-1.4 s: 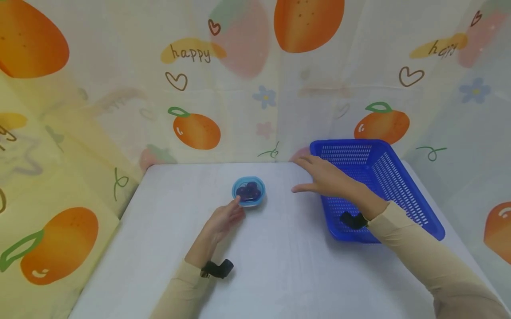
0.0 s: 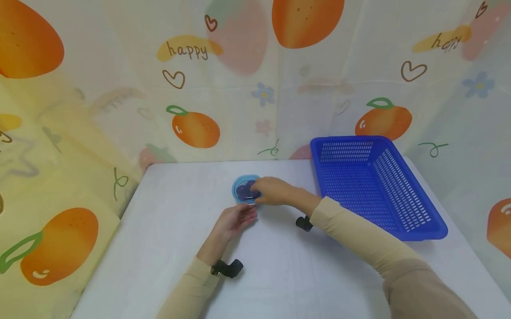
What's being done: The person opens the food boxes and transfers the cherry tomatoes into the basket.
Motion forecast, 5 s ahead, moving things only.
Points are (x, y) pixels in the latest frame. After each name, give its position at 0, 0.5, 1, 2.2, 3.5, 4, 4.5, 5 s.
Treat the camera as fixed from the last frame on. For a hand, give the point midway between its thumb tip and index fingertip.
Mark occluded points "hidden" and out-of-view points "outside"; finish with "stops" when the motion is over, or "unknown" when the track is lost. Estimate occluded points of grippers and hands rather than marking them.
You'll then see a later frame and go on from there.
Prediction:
blue plastic lid: (248, 189) (248, 189) (248, 189) (250, 188) (250, 185) (248, 178) stops
right hand: (249, 197) (247, 203) (248, 204) (246, 203) (246, 198) (249, 187) stops

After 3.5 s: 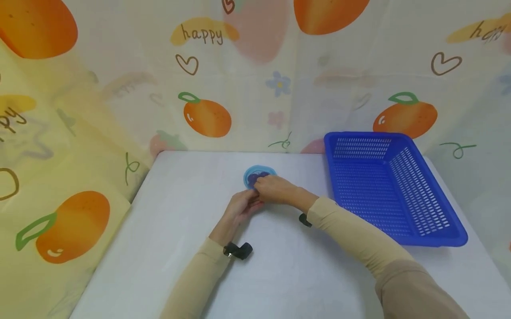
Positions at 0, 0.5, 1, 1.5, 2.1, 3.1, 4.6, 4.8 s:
blue plastic lid: (259, 178) (259, 171) (258, 172) (258, 173) (259, 172) (275, 160) (293, 171) (293, 171)
right hand: (255, 191) (259, 181) (258, 179) (257, 179) (260, 175) (274, 154) (289, 158) (286, 158)

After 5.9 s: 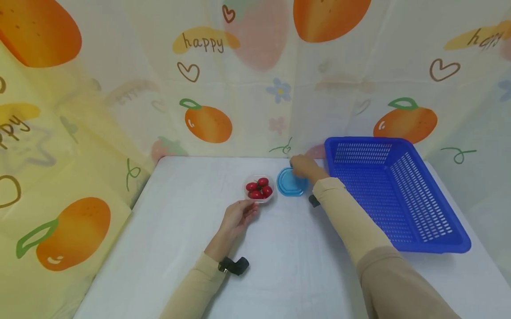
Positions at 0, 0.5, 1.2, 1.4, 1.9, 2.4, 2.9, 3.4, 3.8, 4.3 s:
right hand: (289, 170) (289, 173) (293, 170) (291, 170) (280, 169) (270, 173) (262, 179) (257, 187) (258, 191) (258, 193)

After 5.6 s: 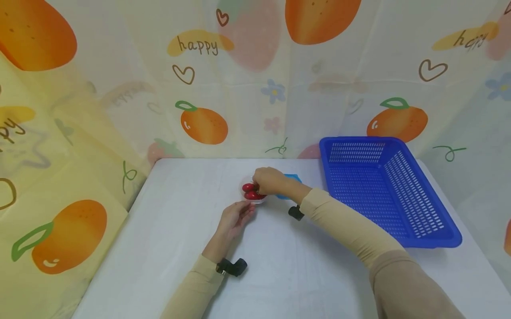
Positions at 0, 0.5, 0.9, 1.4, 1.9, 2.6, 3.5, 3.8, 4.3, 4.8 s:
red cherry tomato: (257, 186) (259, 170) (262, 160) (274, 149) (298, 140) (325, 139) (334, 153) (334, 158) (332, 162) (332, 167)
right hand: (254, 190) (253, 176) (255, 165) (266, 153) (290, 142) (318, 141) (327, 155) (326, 161) (325, 164) (327, 159)

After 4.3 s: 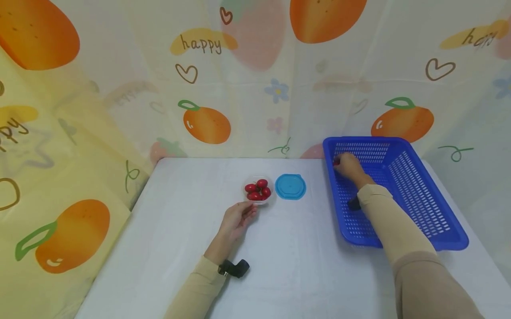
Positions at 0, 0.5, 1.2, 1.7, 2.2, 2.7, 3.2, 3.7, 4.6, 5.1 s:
right hand: (329, 164) (330, 159) (326, 146) (317, 134) (298, 140) (279, 150) (264, 161) (254, 174) (248, 193) (246, 197)

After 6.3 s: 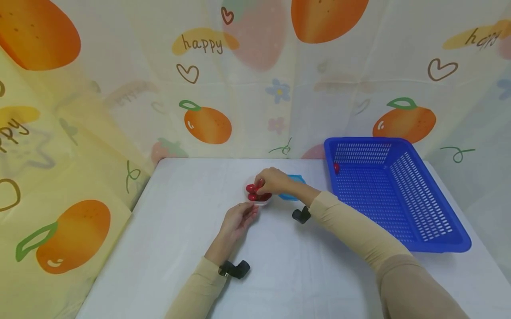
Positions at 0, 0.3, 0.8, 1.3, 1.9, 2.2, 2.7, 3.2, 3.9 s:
red cherry tomato: (260, 183) (265, 179) (273, 169) (279, 163) (299, 151) (310, 146) (330, 143) (342, 146) (346, 159)
right hand: (251, 191) (255, 186) (262, 176) (269, 169) (290, 154) (302, 149) (322, 144) (334, 148) (340, 159)

